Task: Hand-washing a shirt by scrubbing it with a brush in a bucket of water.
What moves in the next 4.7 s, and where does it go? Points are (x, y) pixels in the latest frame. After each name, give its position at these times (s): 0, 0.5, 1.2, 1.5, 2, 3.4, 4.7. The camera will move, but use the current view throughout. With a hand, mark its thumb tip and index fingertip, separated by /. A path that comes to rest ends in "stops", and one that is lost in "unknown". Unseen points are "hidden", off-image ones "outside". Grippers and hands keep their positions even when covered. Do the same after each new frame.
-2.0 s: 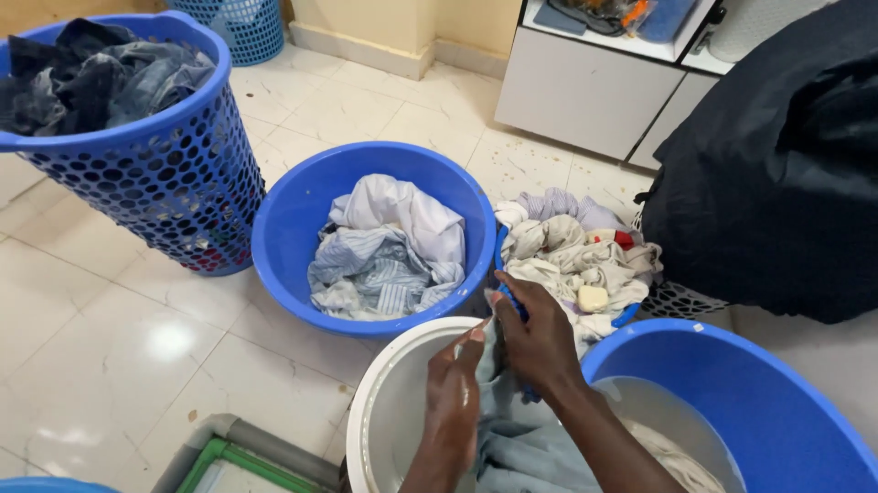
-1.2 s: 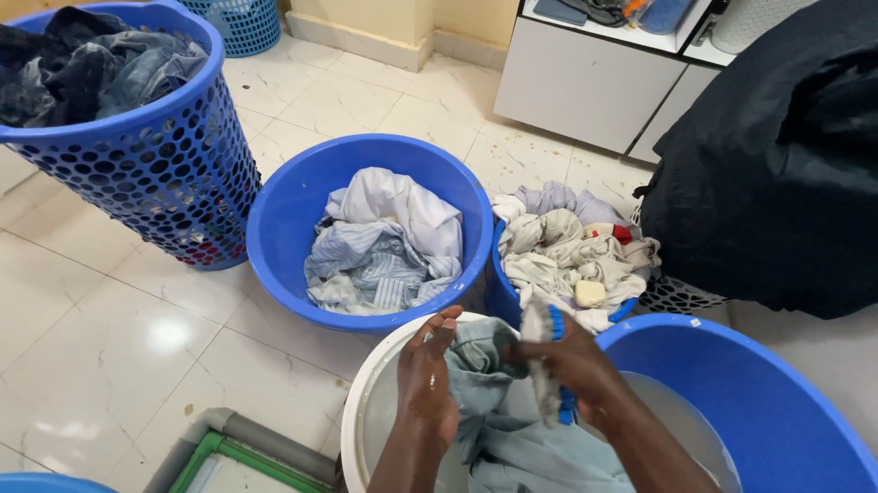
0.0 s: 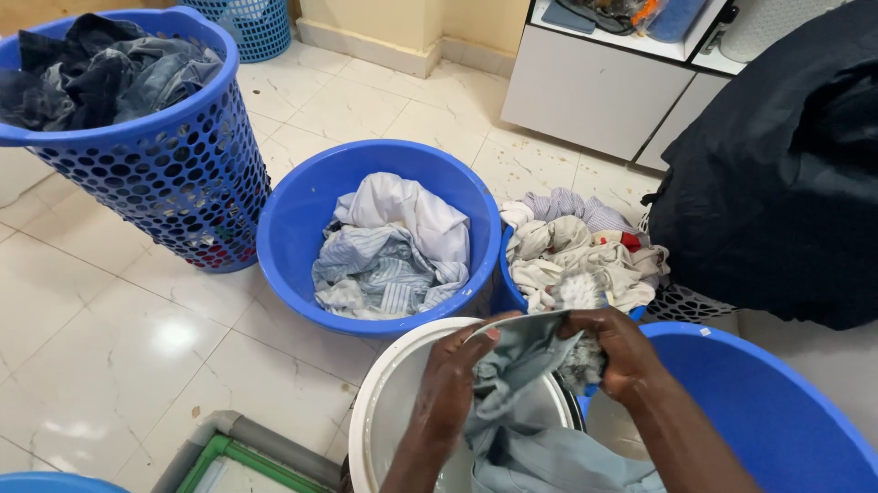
grey-blue shirt: (510, 408) (513, 446) (512, 416) (504, 403) (516, 408) (504, 453) (494, 408)
blue scrub brush with white bristles: (582, 334) (504, 329) (522, 323) (572, 356) (593, 340) (491, 334) (544, 378)
left hand: (498, 332)/(508, 323) (475, 337)/(484, 340) (472, 334)/(486, 335) (476, 347)/(458, 332) (471, 381)/(506, 337) (480, 372)/(495, 335) (440, 340)/(448, 315)
right hand: (567, 331)/(568, 324) (502, 304)/(512, 272) (499, 297)/(504, 287) (522, 337)/(586, 306) (571, 329)/(563, 315) (466, 332)/(481, 286) (515, 360)/(506, 331)

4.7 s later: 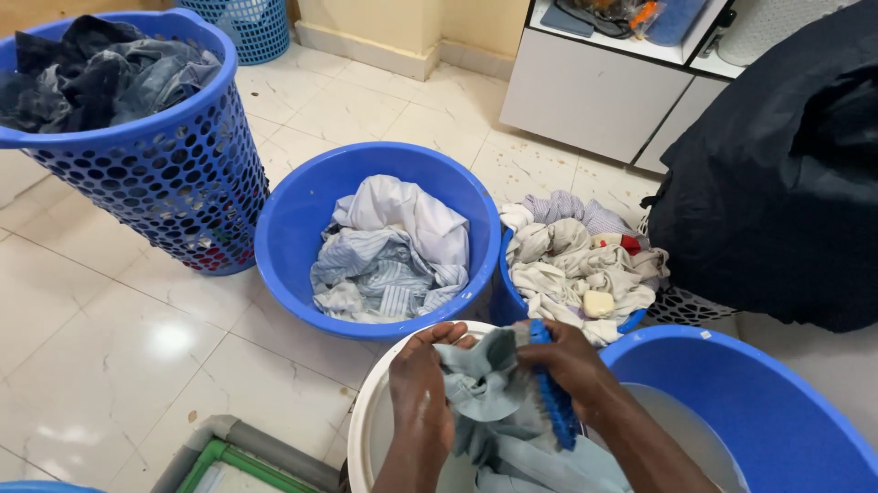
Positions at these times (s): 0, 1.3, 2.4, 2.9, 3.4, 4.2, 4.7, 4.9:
grey-blue shirt: (497, 414) (528, 411) (524, 432) (500, 429) (507, 423) (527, 431) (522, 449) (523, 454)
blue scrub brush with white bristles: (546, 383) (569, 355) (535, 325) (574, 357) (552, 364) (563, 345) (512, 328) (512, 332)
left hand: (442, 345)/(450, 320) (507, 367)/(504, 327) (507, 395)/(514, 327) (463, 379)/(465, 328) (467, 338)/(471, 327) (497, 342)/(504, 339) (496, 370)/(506, 352) (505, 378)/(524, 362)
right hand: (517, 365)/(508, 336) (539, 297)/(572, 288) (512, 308)/(520, 274) (565, 303)/(536, 315) (523, 353)/(526, 328) (546, 306)/(557, 279) (495, 326)/(501, 293) (493, 319)/(493, 297)

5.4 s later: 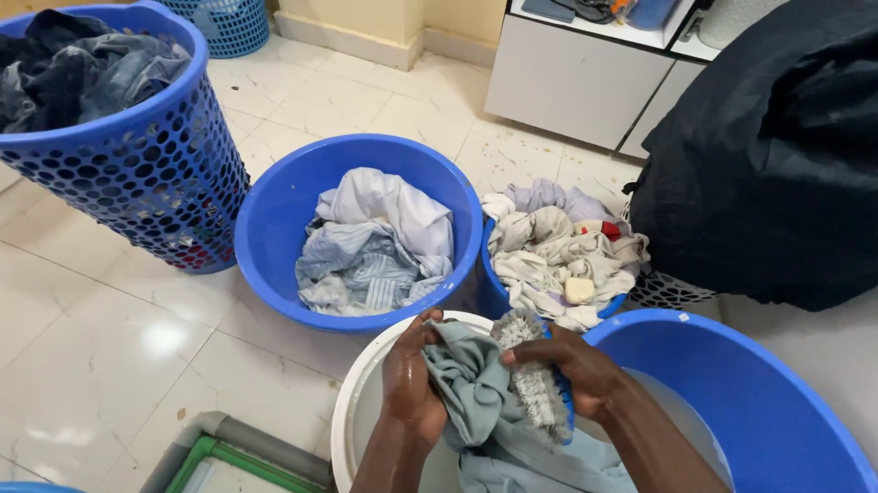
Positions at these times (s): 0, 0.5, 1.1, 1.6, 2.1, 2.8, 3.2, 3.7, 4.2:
grey-blue shirt: (488, 414) (477, 414) (493, 404) (489, 402) (479, 395) (478, 410) (482, 433) (473, 421) (467, 420)
blue scrub brush with white bristles: (535, 375) (528, 386) (544, 345) (539, 349) (528, 348) (532, 336) (473, 331) (489, 325) (478, 340)
left hand: (436, 322)/(436, 319) (411, 326)/(398, 323) (453, 355)/(464, 305) (475, 334)/(471, 337) (460, 334)/(442, 319) (445, 336)/(471, 322) (458, 330)/(465, 358) (451, 316)/(465, 320) (433, 303)/(444, 318)
right hand: (509, 350)/(510, 341) (493, 372)/(473, 350) (521, 329)/(509, 315) (514, 332)/(511, 323) (504, 325)/(499, 323) (499, 289)/(493, 275) (457, 317)/(461, 273) (448, 326)/(462, 293) (442, 334)/(451, 312)

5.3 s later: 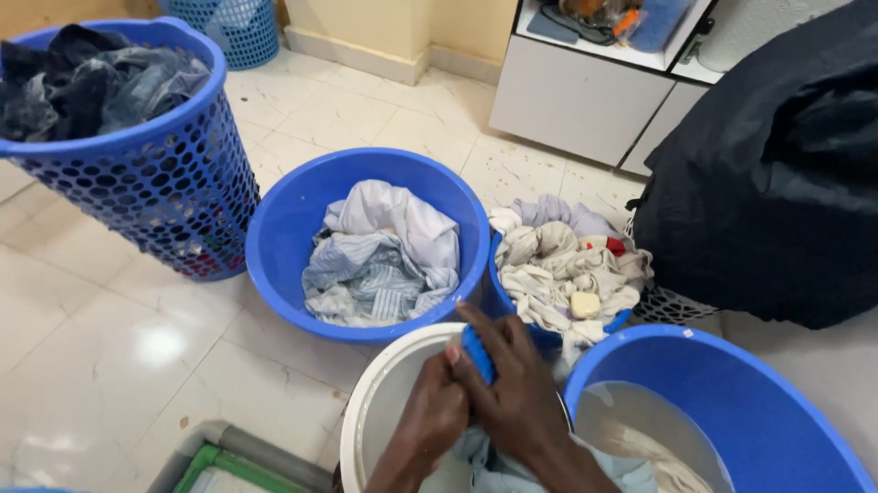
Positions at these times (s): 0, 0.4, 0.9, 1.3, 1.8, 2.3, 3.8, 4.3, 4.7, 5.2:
grey-blue shirt: (494, 463) (506, 448) (499, 433) (504, 416) (502, 408) (503, 443) (496, 403) (507, 431) (492, 445) (499, 424)
blue scrub brush with white bristles: (477, 356) (503, 339) (495, 322) (547, 339) (575, 337) (490, 320) (565, 336) (498, 309) (492, 343) (525, 343)
left hand: (461, 386)/(486, 359) (481, 362)/(510, 341) (457, 387)/(483, 328) (455, 362)/(466, 347) (492, 351)/(493, 332) (480, 373)/(488, 324) (480, 352)/(484, 325) (477, 375)/(477, 330) (472, 390)/(486, 351) (477, 383)/(495, 323)
right hand: (463, 337)/(467, 294) (493, 327)/(499, 284) (475, 317)/(474, 293) (511, 313)/(525, 300) (552, 287)/(565, 266) (471, 319)/(478, 278) (536, 306)/(552, 278) (481, 313)/(488, 270) (478, 325)/(483, 282) (516, 313)/(508, 294)

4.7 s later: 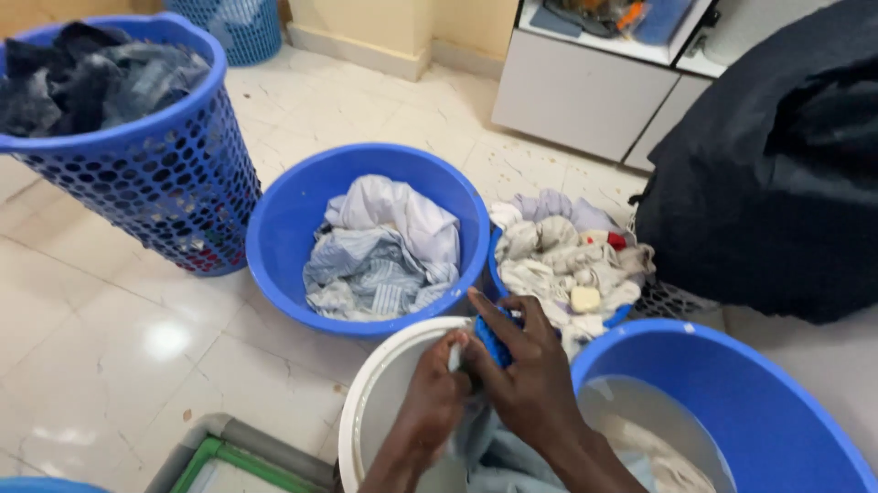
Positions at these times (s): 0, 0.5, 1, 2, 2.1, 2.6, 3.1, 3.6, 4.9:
grey-blue shirt: (491, 445) (499, 424) (485, 426) (493, 430) (491, 429) (489, 416) (495, 413) (495, 438) (489, 432)
blue scrub brush with white bristles: (491, 342) (525, 342) (493, 319) (550, 384) (548, 387) (588, 355) (556, 338) (491, 323) (497, 317)
left hand: (471, 389)/(486, 350) (476, 383)/(495, 322) (461, 378)/(475, 310) (466, 382)/(502, 321) (452, 371)/(487, 328) (462, 347)/(447, 375) (477, 336)/(477, 339) (477, 369)/(490, 343) (468, 393)/(495, 326)
right hand: (477, 324)/(482, 280) (515, 312)/(508, 293) (475, 323)/(478, 280) (522, 362)/(491, 315) (515, 375)/(496, 328) (580, 311)/(580, 304) (551, 278)/(566, 278) (476, 319)/(486, 278) (485, 325)/(490, 280)

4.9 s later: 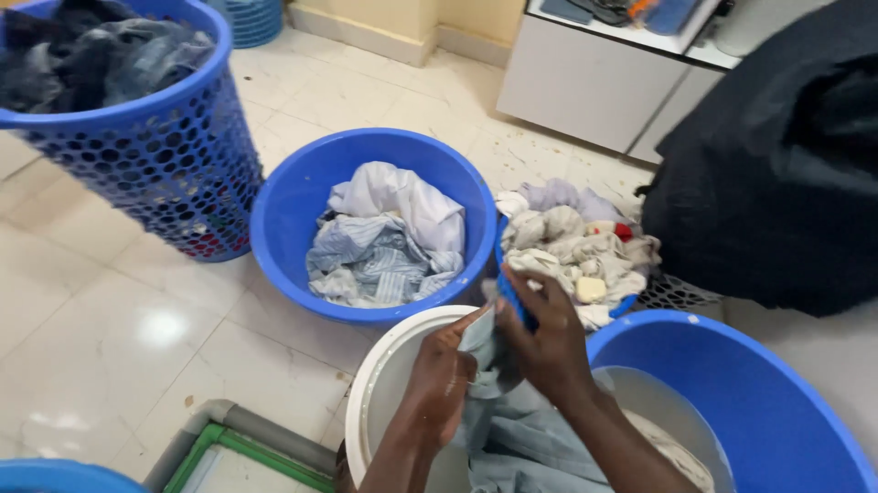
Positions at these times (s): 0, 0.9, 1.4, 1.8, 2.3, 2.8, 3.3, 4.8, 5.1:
grey-blue shirt: (502, 418) (498, 403) (506, 400) (511, 407) (498, 406) (497, 433) (493, 430) (492, 406) (495, 404)
blue scrub brush with white bristles: (512, 304) (559, 358) (595, 336) (577, 340) (521, 306) (476, 313) (487, 317) (540, 341) (550, 336)
left hand: (482, 379)/(509, 313) (458, 327)/(448, 335) (509, 329)/(495, 346) (499, 331)/(483, 351) (484, 352)/(476, 325) (473, 334)/(467, 322) (472, 373)/(484, 298) (471, 371)/(499, 294) (457, 368)/(481, 302)
right hand: (499, 313)/(506, 267) (537, 320)/(526, 283) (591, 288)/(586, 260) (574, 286)/(584, 288) (547, 273)/(564, 291) (479, 314)/(486, 258) (489, 314)/(490, 268) (522, 328)/(511, 293) (536, 313)/(530, 300)

